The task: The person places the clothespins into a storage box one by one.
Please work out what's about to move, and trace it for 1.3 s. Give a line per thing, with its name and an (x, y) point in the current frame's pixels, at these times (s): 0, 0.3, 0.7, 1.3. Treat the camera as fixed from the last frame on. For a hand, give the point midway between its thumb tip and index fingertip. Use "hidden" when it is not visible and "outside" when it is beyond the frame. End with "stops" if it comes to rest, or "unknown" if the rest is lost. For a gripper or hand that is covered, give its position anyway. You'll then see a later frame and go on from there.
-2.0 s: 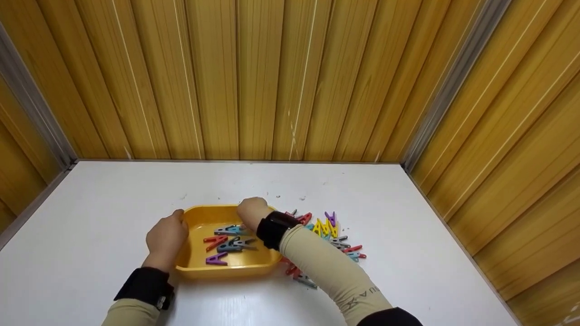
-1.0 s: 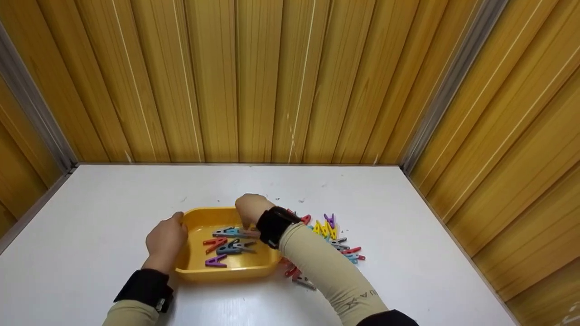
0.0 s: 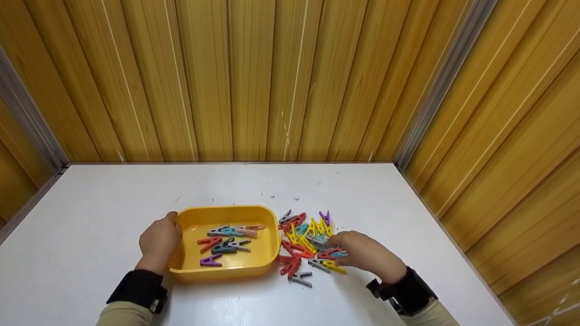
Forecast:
yellow clothespin: (334, 266) (330, 265) (335, 269) (293, 226)

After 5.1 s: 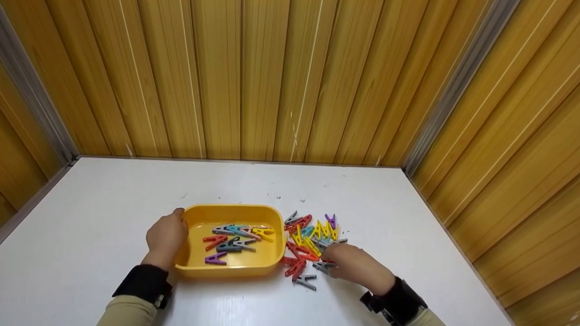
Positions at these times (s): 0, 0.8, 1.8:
gray clothespin: (323, 267) (322, 268) (301, 221)
right hand: (332, 273) (330, 276) (311, 234)

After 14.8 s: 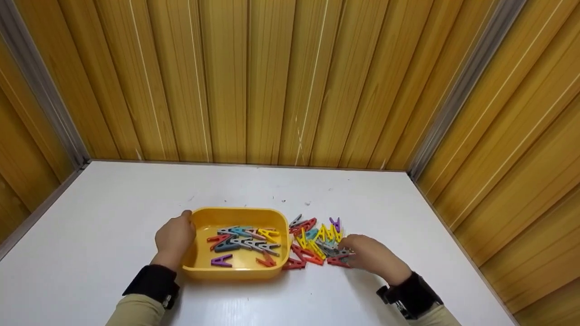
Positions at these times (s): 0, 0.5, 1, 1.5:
light blue clothespin: hidden (348, 261) (347, 248) (253, 230)
right hand: (348, 263) (359, 268) (353, 257) (259, 238)

